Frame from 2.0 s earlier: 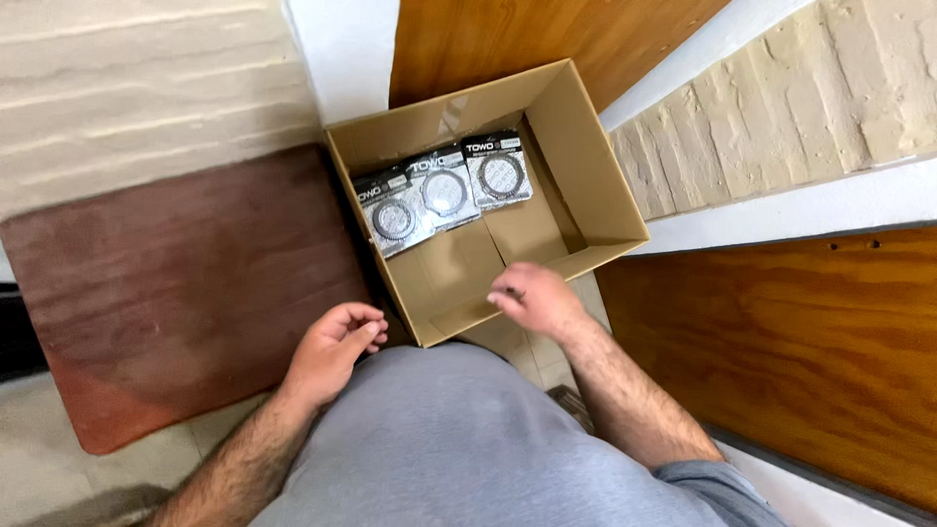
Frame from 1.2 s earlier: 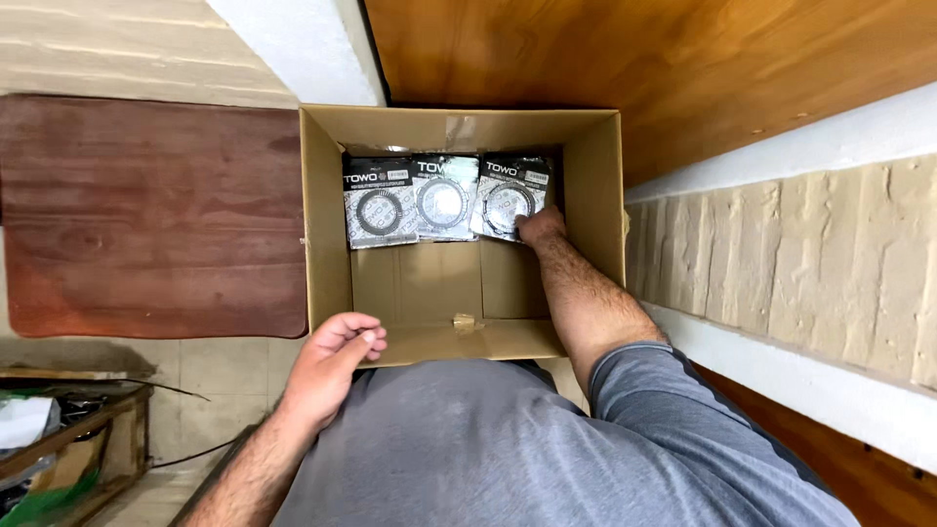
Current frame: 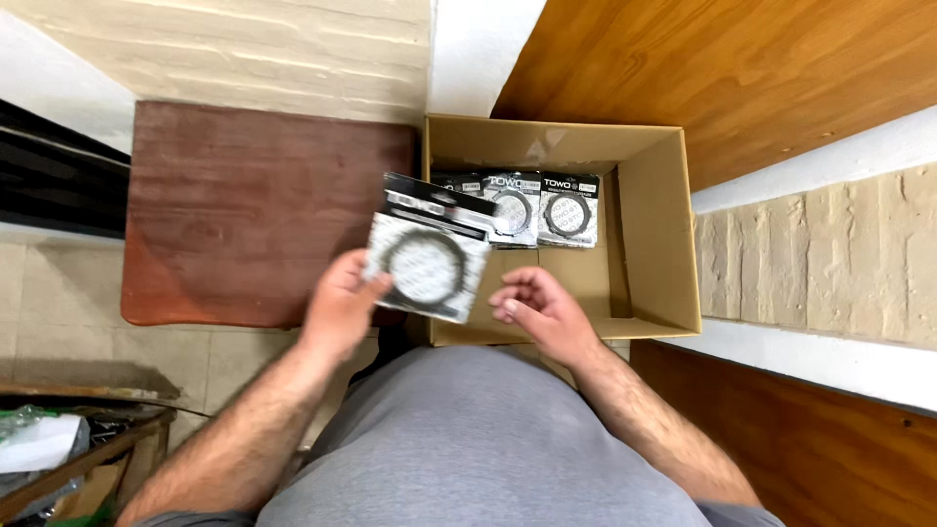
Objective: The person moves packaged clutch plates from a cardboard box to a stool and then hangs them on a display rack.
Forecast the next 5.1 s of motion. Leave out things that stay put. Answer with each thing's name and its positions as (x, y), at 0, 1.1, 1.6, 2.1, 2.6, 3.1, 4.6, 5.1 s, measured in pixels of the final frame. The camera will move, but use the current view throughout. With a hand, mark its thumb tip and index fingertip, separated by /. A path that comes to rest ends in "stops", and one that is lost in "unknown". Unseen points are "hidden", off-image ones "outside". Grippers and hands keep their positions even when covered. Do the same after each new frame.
packaged TOWO clutch plates: (427, 252) (377, 159) (377, 159) (377, 159) (377, 159) hidden hidden hidden
packaged TOWO clutch plates: (568, 211) (568, 211) (565, 208) (583, 224) (439, 250) (379, 168) (375, 160) (375, 160)
packaged TOWO clutch plates: (511, 209) (511, 209) (511, 209) (511, 209) (511, 209) (511, 209) (509, 208) (535, 209)
left hand: (391, 276)/(388, 256) (408, 218)/(394, 212) (495, 312)/(495, 299) (519, 303)/(518, 285) (407, 283)/(411, 274) (349, 190)/(352, 188) (484, 309)/(484, 299) (479, 306)/(480, 291)
right hand: (511, 304)/(509, 278) (578, 248)/(582, 235) (576, 238)/(580, 239) (614, 252)/(614, 243) (529, 326)/(523, 299) (538, 336)/(531, 320) (525, 232)/(532, 235) (557, 225)/(558, 227)

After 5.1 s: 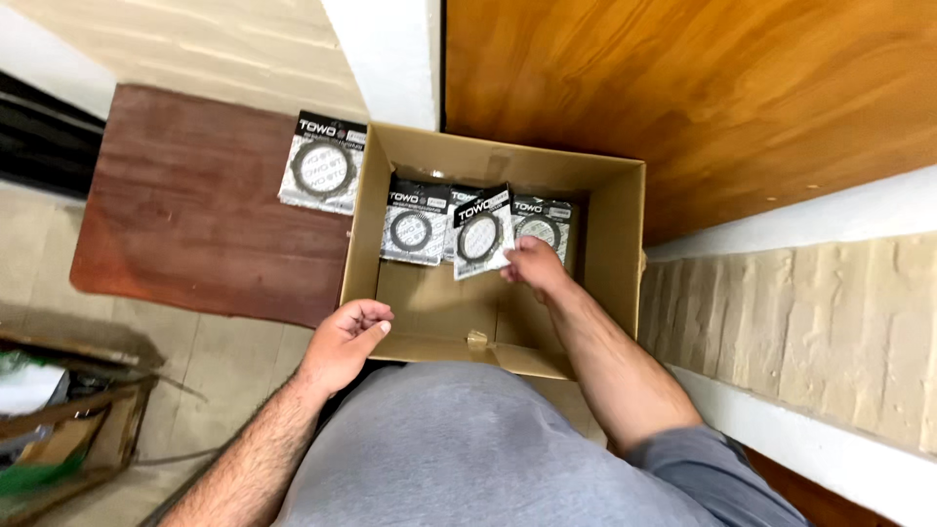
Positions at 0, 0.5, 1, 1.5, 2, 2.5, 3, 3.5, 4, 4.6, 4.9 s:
packaged TOWO clutch plates: (482, 231) (359, 244) (321, 179) (321, 172) (330, 164) (323, 160) stops
packaged small TOWO clutch plates: (414, 225) (414, 225) (414, 225) (414, 225) (414, 225) (414, 225) (406, 221) (427, 237) (282, 254) (301, 256) (302, 254)
left hand: (384, 323)/(390, 308) (327, 289)/(333, 273) (294, 207)/(296, 202) (323, 226)/(316, 194) (330, 211)/(330, 192) (371, 281)/(366, 259) (372, 317)/(371, 297) (359, 287)/(364, 257) (260, 281)/(265, 268) (268, 278)/(263, 268) (266, 302)/(265, 287)
right hand: (507, 250)/(509, 252) (406, 327)/(405, 309) (422, 372)/(421, 353) (432, 371)/(431, 352) (444, 354)/(443, 334) (463, 261)/(467, 262) (428, 251)/(434, 252) (472, 280)/(470, 282) (376, 349)/(377, 337) (401, 336)/(404, 325) (425, 279)/(432, 273)

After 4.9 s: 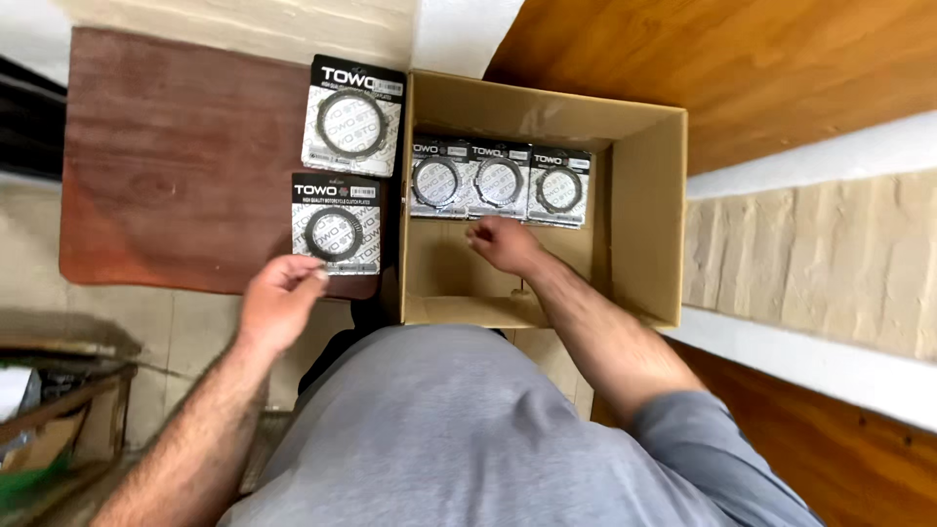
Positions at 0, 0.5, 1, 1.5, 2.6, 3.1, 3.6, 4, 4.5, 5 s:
packaged TOWO clutch plates: (439, 177) (436, 179) (490, 221) (416, 229) (264, 106) (261, 106) (261, 106) (261, 106) (261, 106) hidden
packaged TOWO clutch plates: (559, 186) (559, 186) (559, 186) (559, 186) (559, 186) (559, 186) (556, 190) (587, 228) (407, 229) (257, 119)
left hand: (323, 283)/(317, 267) (409, 314)/(410, 295) (434, 280)/(423, 257) (387, 263)/(382, 240) (229, 120)/(206, 110) (439, 273)/(440, 259) (480, 304)/(478, 287) (535, 269)/(517, 248) (379, 248)/(369, 225) (236, 120)/(230, 117)
right hand: (465, 244)/(470, 236) (442, 217)/(435, 207) (495, 259)/(499, 250) (449, 300)/(440, 285) (480, 323)/(485, 311) (556, 231)/(554, 221) (551, 223)/(549, 215) (575, 265)/(576, 259) (493, 315)/(492, 304) (462, 336)/(461, 333)

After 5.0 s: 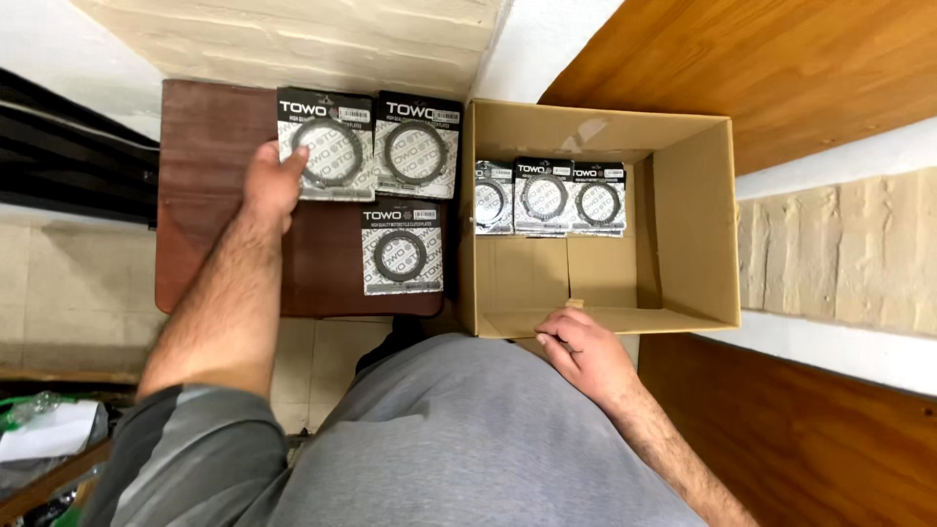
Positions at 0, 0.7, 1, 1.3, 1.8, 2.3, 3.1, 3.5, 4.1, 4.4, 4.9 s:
packaged TOWO clutch plates: (543, 195) (543, 195) (543, 195) (543, 195) (537, 192) (567, 220) (357, 188) (318, 128) (330, 132) stops
left hand: (309, 147)/(301, 145) (332, 187)/(328, 164) (374, 192)/(361, 157) (500, 292)/(502, 275) (524, 313)/(526, 302) (543, 285)/(524, 265) (348, 216)/(335, 206) (298, 143)/(286, 141) (313, 150)/(289, 139) (469, 273)/(468, 259) (509, 310)/(502, 291)
right hand: (541, 339)/(538, 336) (537, 337)/(534, 331) (574, 310)/(573, 299) (589, 253)/(586, 243) (541, 225)/(537, 214) (579, 259)/(577, 251) (550, 321)/(549, 315) (544, 341)/(542, 333) (560, 317)/(560, 311) (569, 259)/(562, 248) (540, 228)/(535, 217)

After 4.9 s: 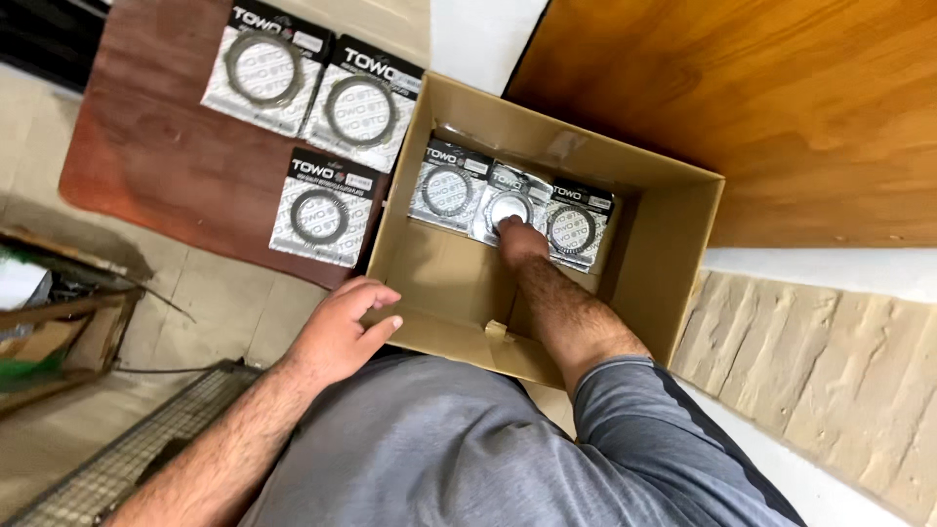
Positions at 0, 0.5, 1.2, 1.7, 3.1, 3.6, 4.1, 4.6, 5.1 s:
packaged TOWO clutch plates: (511, 208) (509, 256) (230, 232) (251, 181) (238, 171) (238, 171) (238, 171) hidden hidden
packaged TOWO clutch plates: (448, 186) (448, 186) (448, 186) (448, 186) (455, 197) (454, 280) (250, 236) (258, 182) (236, 182)
left hand: (394, 321)/(394, 298) (412, 308)/(410, 288) (212, 244)/(206, 217) (233, 188)/(216, 171) (343, 354)/(352, 333) (378, 318)/(390, 282) (223, 257)/(227, 235) (224, 190)/(217, 182) (269, 237)/(263, 224)
right hand: (503, 242)/(504, 229) (514, 294)/(517, 283) (403, 365)/(407, 352) (390, 369)/(392, 360) (447, 233)/(451, 222) (442, 347)/(443, 329) (364, 364)/(369, 350) (360, 360)/(360, 353) (479, 307)/(481, 294)

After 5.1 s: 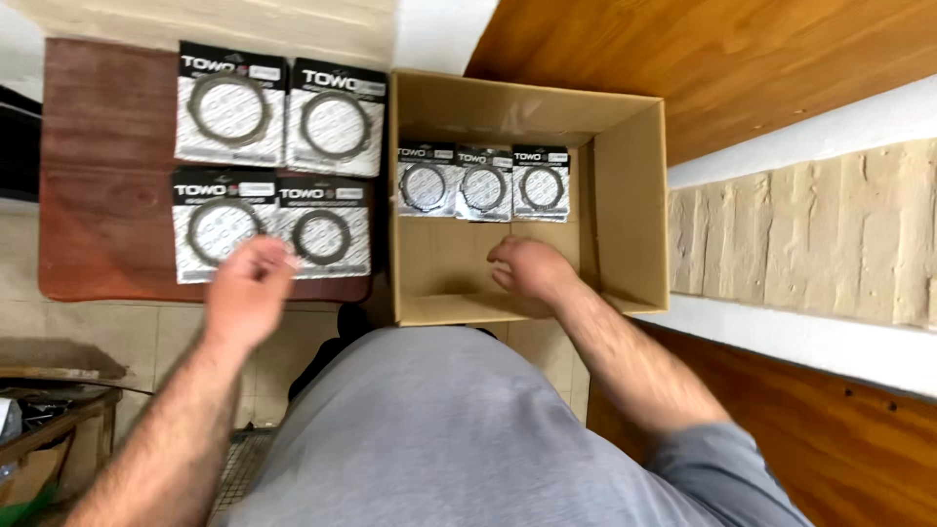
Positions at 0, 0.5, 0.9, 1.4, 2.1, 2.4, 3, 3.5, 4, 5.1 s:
packaged TOWO clutch plates: (540, 183) (540, 181) (542, 184) (498, 261) (325, 241) (327, 237) (331, 225) (331, 225) (331, 225) (255, 200)
packaged small TOWO clutch plates: hidden hidden (544, 184) (544, 184) (544, 184) (544, 184) (544, 184) (530, 191) (552, 197) (366, 264)
left hand: (292, 261)/(281, 250) (426, 293)/(426, 276) (434, 286)/(429, 272) (474, 286)/(461, 264) (311, 256)/(292, 254) (307, 256)/(272, 234) (395, 287)/(386, 262) (399, 305)/(391, 283) (382, 285)/(378, 271) (267, 275)/(253, 247)
right hand: (495, 272)/(492, 261) (531, 217)/(534, 203) (540, 218)/(540, 210) (509, 314)/(511, 298) (473, 332)/(473, 332) (477, 336)/(474, 335) (541, 238)/(537, 229) (539, 199)/(550, 203) (568, 213)/(576, 210) (404, 286)/(396, 252)

